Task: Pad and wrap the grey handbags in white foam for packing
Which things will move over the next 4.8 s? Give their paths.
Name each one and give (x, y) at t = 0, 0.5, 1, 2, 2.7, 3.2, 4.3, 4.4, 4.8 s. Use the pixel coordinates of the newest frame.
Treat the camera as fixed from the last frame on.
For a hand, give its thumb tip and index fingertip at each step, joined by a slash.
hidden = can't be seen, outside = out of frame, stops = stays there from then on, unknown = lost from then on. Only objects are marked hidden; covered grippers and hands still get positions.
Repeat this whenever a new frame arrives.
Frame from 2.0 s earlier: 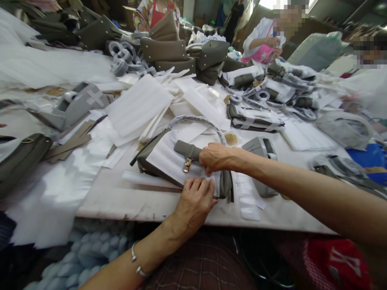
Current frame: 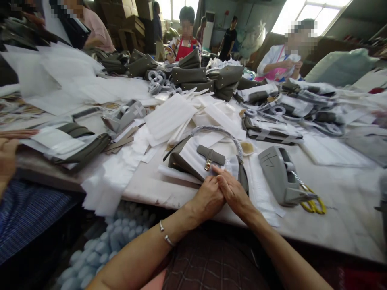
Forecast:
grey handbag with gold clasp: (204, 161) (209, 164) (216, 173) (214, 174) (216, 175) (218, 173) (204, 172) (202, 170) (201, 165)
left hand: (227, 193)/(230, 187) (196, 162)/(194, 161) (204, 158)/(204, 154) (195, 153)/(194, 153) (187, 200)/(196, 188) (184, 189)/(195, 179) (175, 189)/(186, 182) (174, 188)/(184, 180) (173, 183)/(178, 170)
right hand: (218, 176)/(213, 163) (211, 189)/(208, 170) (202, 197)/(200, 175) (201, 196)/(200, 175) (204, 192)/(197, 180) (199, 199)/(199, 177) (241, 148)/(246, 141) (239, 152)/(244, 147) (251, 158)/(250, 156)

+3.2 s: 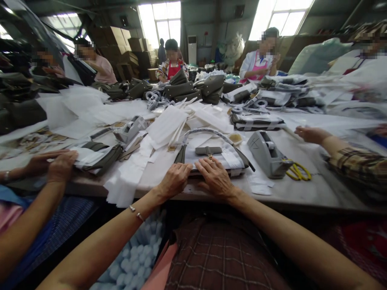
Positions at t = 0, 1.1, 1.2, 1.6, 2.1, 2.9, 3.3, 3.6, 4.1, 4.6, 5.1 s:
grey handbag with gold clasp: (210, 158) (197, 157) (196, 156) (195, 153) (193, 151) (192, 150) (193, 150) (193, 149) (192, 146) (206, 155) (204, 157)
narrow white foam strip: (258, 173) (258, 173) (258, 173) (258, 173) (252, 163) (241, 156) (222, 173) (212, 180) (211, 179) (198, 179) (195, 158)
left hand: (185, 175)/(193, 166) (176, 173)/(184, 166) (176, 172)/(182, 164) (174, 169)/(177, 158) (173, 166)/(172, 156) (171, 167)/(170, 156) (171, 168)/(170, 156) (170, 168)/(170, 156) (169, 167)/(168, 157) (194, 172)/(199, 163) (197, 173)/(202, 165)
right hand: (198, 181)/(195, 163) (229, 138)/(233, 131) (230, 142)/(234, 138) (238, 144)/(238, 143) (247, 166)/(246, 169) (235, 170)/(234, 172) (225, 174)/(222, 173) (206, 165)/(204, 159) (210, 151)/(208, 148) (211, 182)/(201, 178) (191, 153)/(191, 151)

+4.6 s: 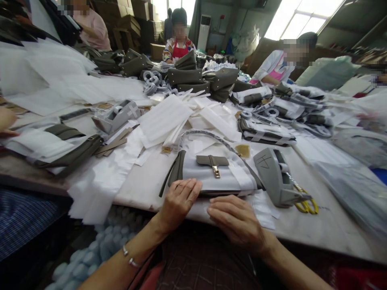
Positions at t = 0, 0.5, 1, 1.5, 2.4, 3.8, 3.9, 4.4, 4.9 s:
grey handbag with gold clasp: (212, 173) (208, 173) (202, 173) (202, 173) (209, 173) (218, 175) (219, 173) (217, 174) (212, 172)
narrow white foam strip: (200, 209) (195, 171) (193, 151) (194, 151) (195, 166) (199, 170) (200, 169) (201, 168) (197, 167)
right hand: (216, 216)/(205, 212) (191, 162)/(190, 159) (195, 147)/(197, 152) (197, 153)/(201, 154) (190, 154)/(190, 154) (228, 224)/(224, 217) (222, 224)/(219, 223) (184, 235)/(185, 237) (198, 159)/(198, 161)

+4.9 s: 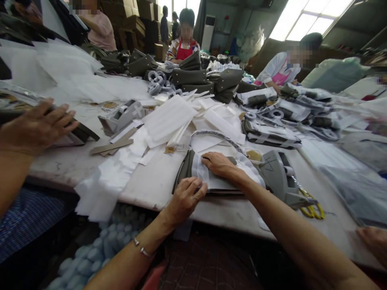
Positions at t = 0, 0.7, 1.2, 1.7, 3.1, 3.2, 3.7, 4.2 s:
grey handbag with gold clasp: (215, 174) (220, 174) (221, 175) (223, 175) (217, 170) (217, 169) (217, 171) (220, 174)
left hand: (201, 193)/(207, 187) (202, 193)/(208, 189) (202, 193)/(206, 188) (200, 191)/(205, 187) (204, 192)/(201, 187) (203, 191)/(201, 187) (199, 182)/(197, 190) (209, 196)/(209, 185)
right hand: (201, 160)/(201, 163) (205, 187)/(202, 182) (188, 227)/(185, 227) (186, 222)/(180, 219) (204, 175)/(203, 182) (204, 171)/(204, 179) (201, 171)/(203, 173) (200, 173)/(203, 172)

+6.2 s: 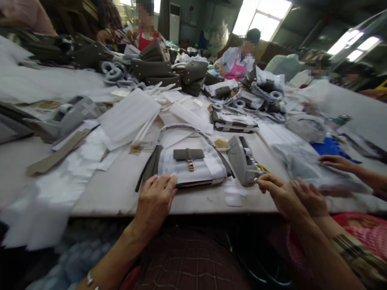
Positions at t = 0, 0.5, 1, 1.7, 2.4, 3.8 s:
grey handbag with gold clasp: (186, 166) (185, 167) (186, 168) (185, 170) (186, 196) (188, 196)
narrow white foam strip: (167, 163) (163, 164) (163, 169) (166, 169) (161, 211) (162, 203)
white hang tag with loop: (141, 148) (141, 148) (141, 148) (141, 148) (138, 148) (155, 169)
piece of clear tape: (256, 181) (165, 173) (167, 170) (169, 167) hidden hidden
left hand: (172, 187)/(176, 178) (170, 188)/(175, 179) (170, 188)/(174, 177) (174, 194)/(172, 187) (128, 157)/(128, 155) (150, 165)/(155, 164)
right hand: (256, 181)/(259, 187) (172, 170)/(172, 173) unknown

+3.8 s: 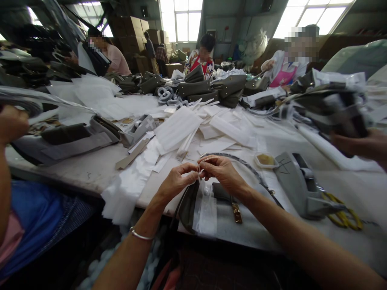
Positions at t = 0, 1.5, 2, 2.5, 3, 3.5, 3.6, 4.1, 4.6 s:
white hang tag with loop: (202, 177) (222, 205) (222, 182) (228, 176) (207, 174) (209, 174) (207, 172) (204, 176) (204, 177)
left hand: (200, 173)/(201, 173) (217, 180)/(219, 183) (224, 184)/(228, 199) (192, 161)/(197, 162) (194, 169)/(199, 168) (193, 163)/(192, 168) (194, 162)/(192, 167) (189, 157)/(191, 161) (191, 160)/(192, 158)
right hand: (199, 163)/(198, 165) (209, 171)/(210, 177) (219, 165)/(220, 171) (213, 160)/(213, 162) (196, 171)/(198, 171) (200, 165)/(203, 163) (199, 162)/(202, 161) (188, 162)/(192, 165) (188, 160)/(194, 161)

